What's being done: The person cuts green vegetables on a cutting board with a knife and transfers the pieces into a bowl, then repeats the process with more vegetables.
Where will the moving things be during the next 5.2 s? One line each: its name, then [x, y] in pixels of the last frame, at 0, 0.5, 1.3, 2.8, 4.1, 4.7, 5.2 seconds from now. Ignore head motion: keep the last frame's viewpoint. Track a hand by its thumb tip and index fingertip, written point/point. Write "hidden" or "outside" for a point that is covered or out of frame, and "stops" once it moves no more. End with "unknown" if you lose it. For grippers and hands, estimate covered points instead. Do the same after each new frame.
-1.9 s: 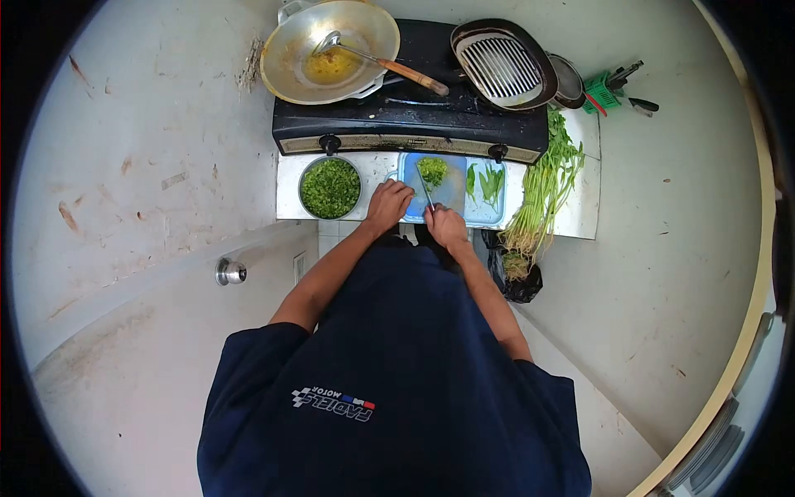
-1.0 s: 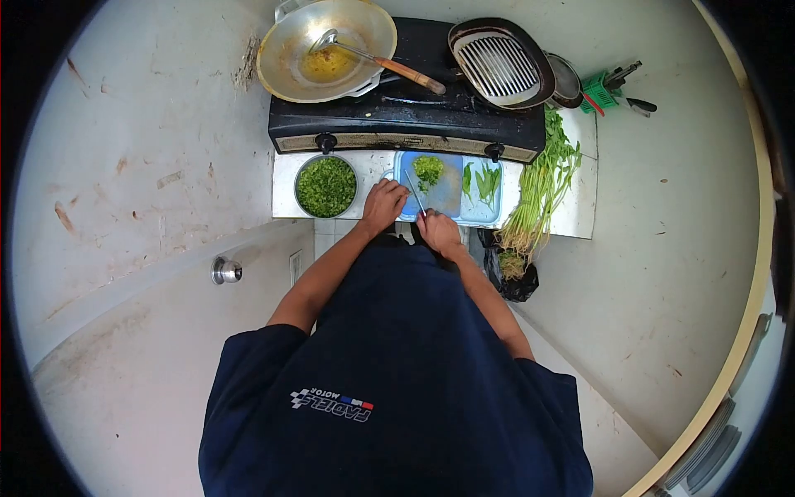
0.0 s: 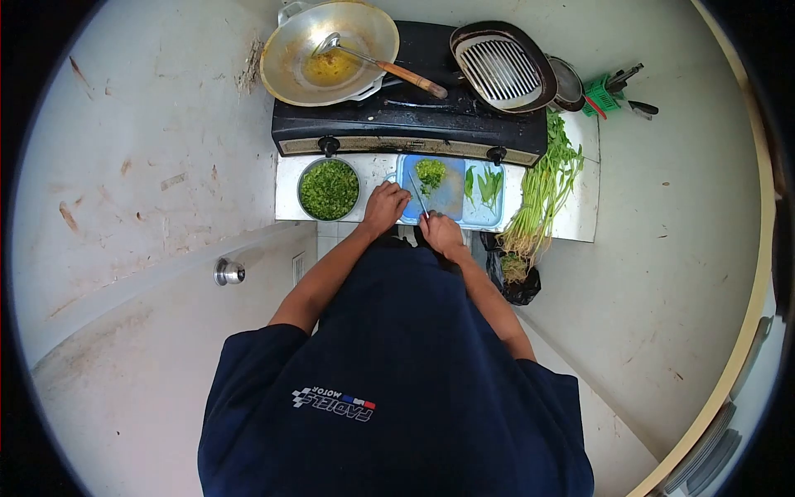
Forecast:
right hand: [422, 218]/[432, 222] [417, 220]/[428, 224] [416, 221]/[428, 225] [436, 217]/[448, 219] [423, 213]/[435, 220] stops

